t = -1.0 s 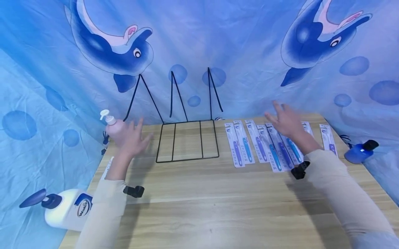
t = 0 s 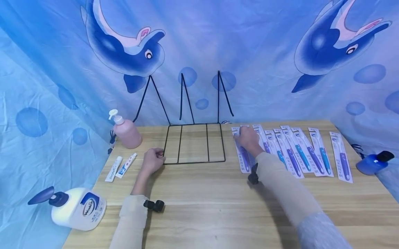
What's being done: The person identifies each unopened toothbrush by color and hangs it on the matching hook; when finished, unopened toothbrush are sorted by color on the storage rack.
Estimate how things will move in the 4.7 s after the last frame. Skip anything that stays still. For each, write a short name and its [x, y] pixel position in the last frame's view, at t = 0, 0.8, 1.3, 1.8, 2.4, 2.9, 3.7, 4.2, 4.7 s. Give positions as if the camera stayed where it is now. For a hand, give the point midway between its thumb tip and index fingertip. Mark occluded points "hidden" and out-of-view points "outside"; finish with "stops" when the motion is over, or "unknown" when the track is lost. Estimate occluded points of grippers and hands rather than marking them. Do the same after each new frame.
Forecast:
packaged purple toothbrush: [242, 151] [241, 146] [225, 140] [198, 137] [186, 133] [185, 119] [182, 99] stops
right hand: [235, 137] [233, 130] [218, 133] [195, 133] [184, 128] [181, 105] [179, 85] [187, 96] [236, 122]

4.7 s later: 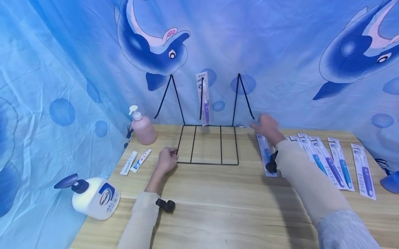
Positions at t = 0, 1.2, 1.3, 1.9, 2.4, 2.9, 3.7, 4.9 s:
packaged blue toothbrush: [266, 154] [270, 134] [274, 131] [278, 136] [266, 141] [245, 116] [237, 98] [238, 96]
right hand: [252, 125] [264, 116] [264, 114] [269, 122] [259, 129] [245, 109] [237, 86] [276, 136]

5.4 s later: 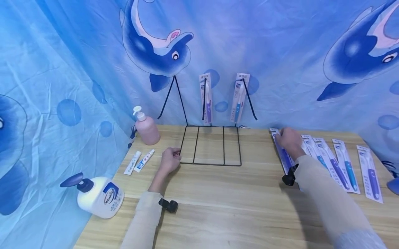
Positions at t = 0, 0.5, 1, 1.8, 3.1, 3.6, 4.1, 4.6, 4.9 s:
packaged purple toothbrush: [282, 152] [286, 142] [298, 123] [229, 141] [204, 108] [204, 102] stops
right hand: [280, 138] [281, 122] [289, 100] [220, 127] [201, 100] [201, 93] [205, 99] [261, 127] [294, 142]

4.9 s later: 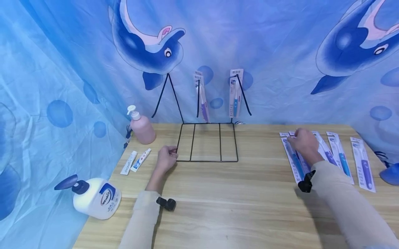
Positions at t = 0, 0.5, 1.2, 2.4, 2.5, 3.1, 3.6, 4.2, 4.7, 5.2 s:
packaged blue toothbrush: [293, 158] [292, 157] [294, 137] [256, 137] [250, 130] [236, 107] [234, 97] stops
right hand: [289, 137] [290, 141] [285, 118] [252, 123] [249, 119] [238, 97] [235, 85] [244, 90] [298, 117] [299, 145]

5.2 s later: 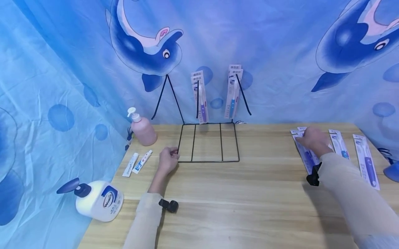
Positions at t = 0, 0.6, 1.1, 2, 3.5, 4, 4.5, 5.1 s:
packaged purple toothbrush: [305, 156] [303, 146] [303, 131] [227, 138] [197, 106] [199, 100] stops
right hand: [301, 143] [301, 130] [297, 109] [219, 124] [195, 98] [195, 89] [200, 98] [278, 119]

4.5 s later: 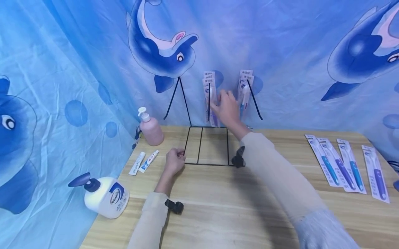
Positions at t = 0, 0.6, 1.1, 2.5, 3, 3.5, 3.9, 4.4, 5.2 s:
packaged blue toothbrush: [324, 160] [324, 160] [324, 160] [327, 142] [332, 132] [314, 129] [296, 143] [280, 142] [251, 105]
right hand: [211, 100] [286, 125] [314, 144] [320, 123] [318, 111] [293, 112] [276, 127] [264, 128] [247, 97]

